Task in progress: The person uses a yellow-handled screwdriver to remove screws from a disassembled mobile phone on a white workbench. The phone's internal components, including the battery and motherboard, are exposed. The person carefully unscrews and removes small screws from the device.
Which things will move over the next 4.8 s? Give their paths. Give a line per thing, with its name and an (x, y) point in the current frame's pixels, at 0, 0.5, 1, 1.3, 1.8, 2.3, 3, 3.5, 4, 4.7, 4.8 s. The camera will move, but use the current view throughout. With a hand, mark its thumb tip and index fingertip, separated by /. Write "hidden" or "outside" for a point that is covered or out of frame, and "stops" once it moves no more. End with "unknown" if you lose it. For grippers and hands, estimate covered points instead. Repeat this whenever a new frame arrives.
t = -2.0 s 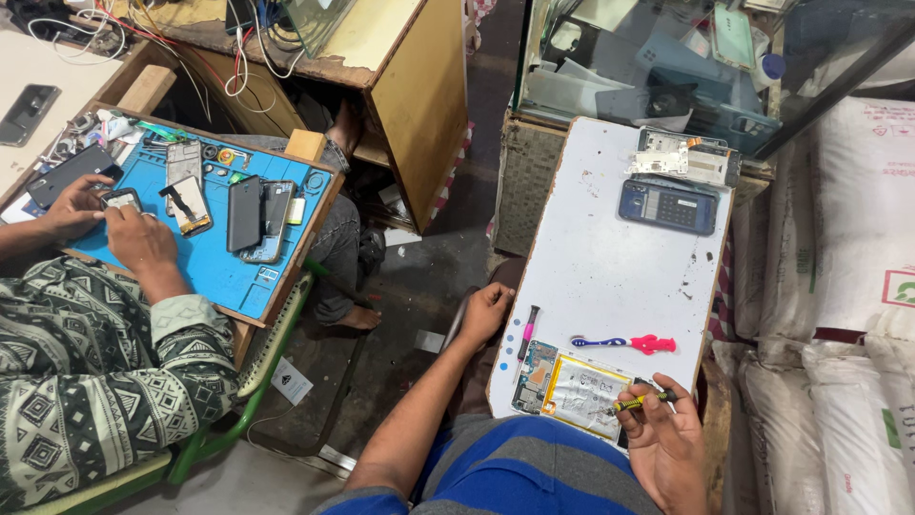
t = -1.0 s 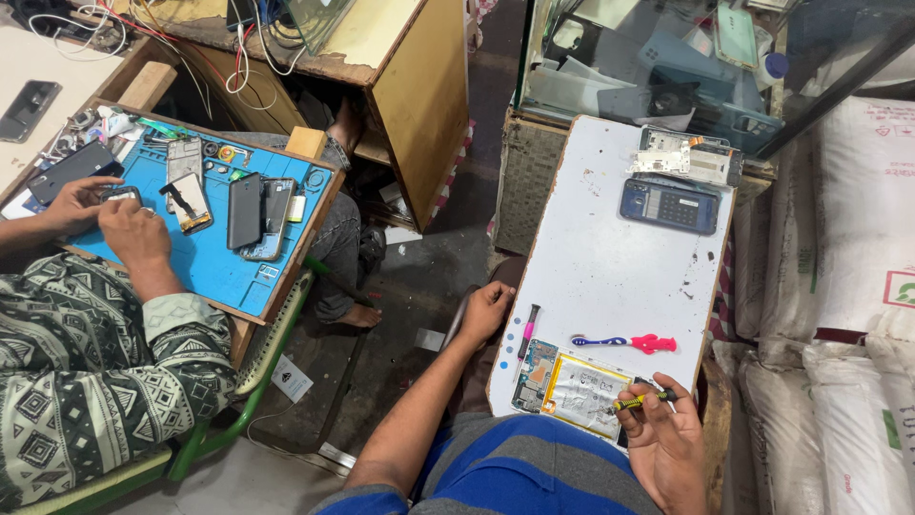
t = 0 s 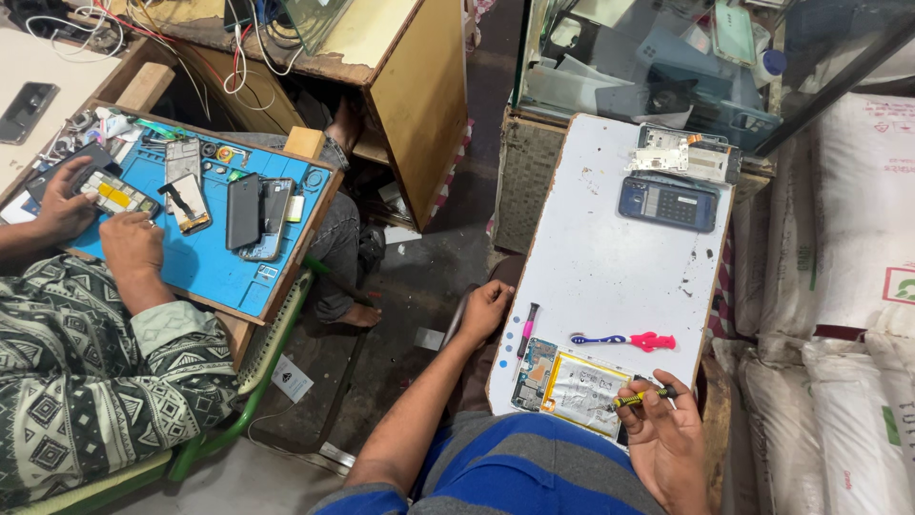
yellow and black screwdriver: (640, 398) (640, 397) (639, 396) (638, 394) (638, 392) (692, 412) (712, 443) (690, 419) (687, 414) stops
left hand: (511, 289)/(511, 297) (511, 288)/(511, 296) (510, 288)/(512, 295) (510, 287)/(512, 294) (509, 287)/(511, 295) (478, 303)/(484, 299) (496, 282)/(498, 290) stops
right hand: (656, 395)/(655, 374) (654, 396)/(655, 374) (654, 394)/(653, 373) (654, 393)/(654, 372) (653, 391)/(653, 370) (703, 416)/(719, 396) (711, 449)/(746, 448) (682, 422)/(713, 413) (677, 416)/(706, 409) stops

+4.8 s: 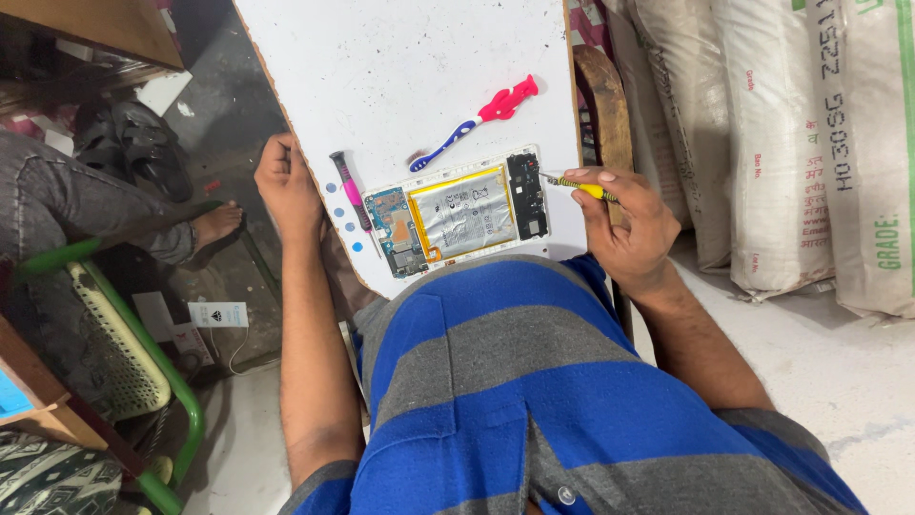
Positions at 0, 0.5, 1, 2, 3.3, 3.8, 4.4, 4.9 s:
yellow and black screwdriver: (583, 186) (582, 189) (581, 189) (665, 176) (593, 189) (595, 193) (595, 193) (588, 210)
left hand: (298, 140)/(312, 146) (298, 140)/(311, 144) (299, 140)/(313, 144) (298, 163)/(310, 165) (504, 250)/(510, 239) (503, 249)/(510, 235) (503, 245)/(507, 235) (501, 251)/(502, 242)
right hand: (574, 192)/(604, 172) (573, 191)/(601, 176) (568, 194)/(595, 176) (650, 177)/(695, 151) (595, 162)/(607, 145) (596, 166)/(614, 136) (594, 168)/(608, 154) (587, 198)/(620, 160)

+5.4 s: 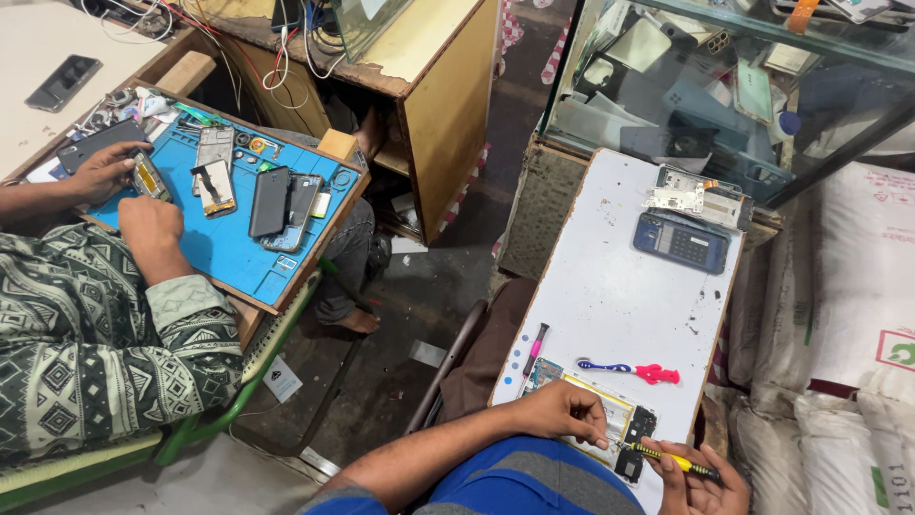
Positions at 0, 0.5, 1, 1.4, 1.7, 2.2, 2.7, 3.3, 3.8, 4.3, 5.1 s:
left hand: (601, 443)/(597, 437) (599, 436)/(607, 433) (600, 436)/(606, 433) (600, 437)/(601, 432) (600, 437)/(600, 430) (600, 439)/(601, 430) (600, 433)/(607, 430) (599, 430)/(605, 427) (600, 421)/(603, 422) (601, 417)/(602, 420) (611, 416)/(611, 417)
right hand: (674, 454)/(706, 447) (675, 454)/(709, 446) (676, 452)/(706, 447) (673, 452)/(703, 447) (673, 453)/(708, 447) (672, 454)/(709, 447) (672, 456)/(710, 447) (675, 458)/(713, 451) (677, 460)/(709, 459) (672, 458)/(694, 458) (688, 460)/(720, 470)

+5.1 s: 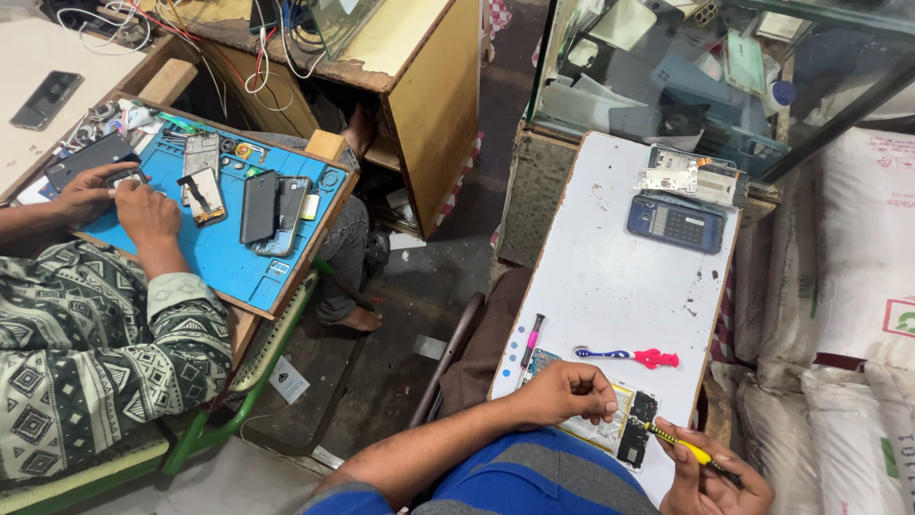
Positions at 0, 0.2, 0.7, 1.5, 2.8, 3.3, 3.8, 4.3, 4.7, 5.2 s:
yellow and black screwdriver: (688, 449) (688, 447) (685, 447) (684, 445) (677, 443) stops
left hand: (609, 405)/(609, 406) (609, 409)/(609, 408) (608, 411)/(604, 408) (613, 416)/(615, 405) (608, 421)/(597, 405) (608, 421)/(600, 406) (609, 423)/(600, 409) (608, 427)/(606, 402) (603, 417)/(599, 406) (601, 415)/(595, 404)
right hand: (689, 446)/(721, 454) (684, 442)/(718, 452) (683, 441)/(718, 450) (681, 441)/(719, 447) (675, 438)/(714, 439) (675, 438)/(711, 440) (673, 438)/(709, 437) stops

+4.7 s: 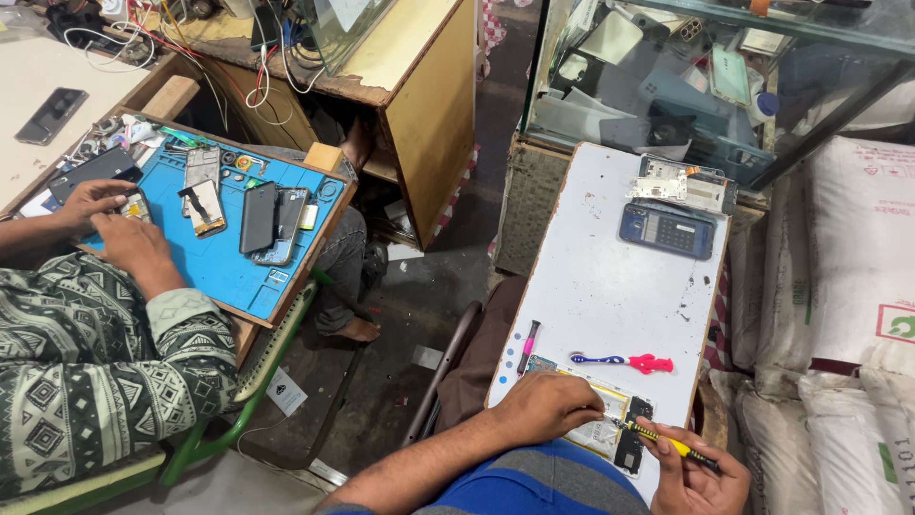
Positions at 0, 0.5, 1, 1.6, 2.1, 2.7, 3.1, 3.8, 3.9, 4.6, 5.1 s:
yellow and black screwdriver: (671, 443) (669, 443) (667, 441) (665, 442) (675, 440) (710, 443) (693, 449) (690, 442) (692, 441) (692, 436) (669, 444)
left hand: (601, 421)/(596, 411) (598, 419)/(593, 409) (599, 421)/(593, 410) (599, 420)/(597, 409) (592, 412)/(590, 384) (606, 393)/(610, 385) (608, 400)/(610, 392) (606, 402)/(606, 398) (605, 405)/(606, 401) (617, 403)/(619, 393) (614, 413)/(618, 412)
right hand: (670, 440)/(703, 437) (666, 438)/(700, 435) (666, 438)/(698, 435) (662, 439)/(697, 437) (668, 423)/(702, 430) (711, 445)/(753, 451) (695, 454)/(738, 459) (692, 446)/(729, 444) (694, 445)/(730, 445) (691, 441)/(726, 440) (670, 455)/(708, 450)

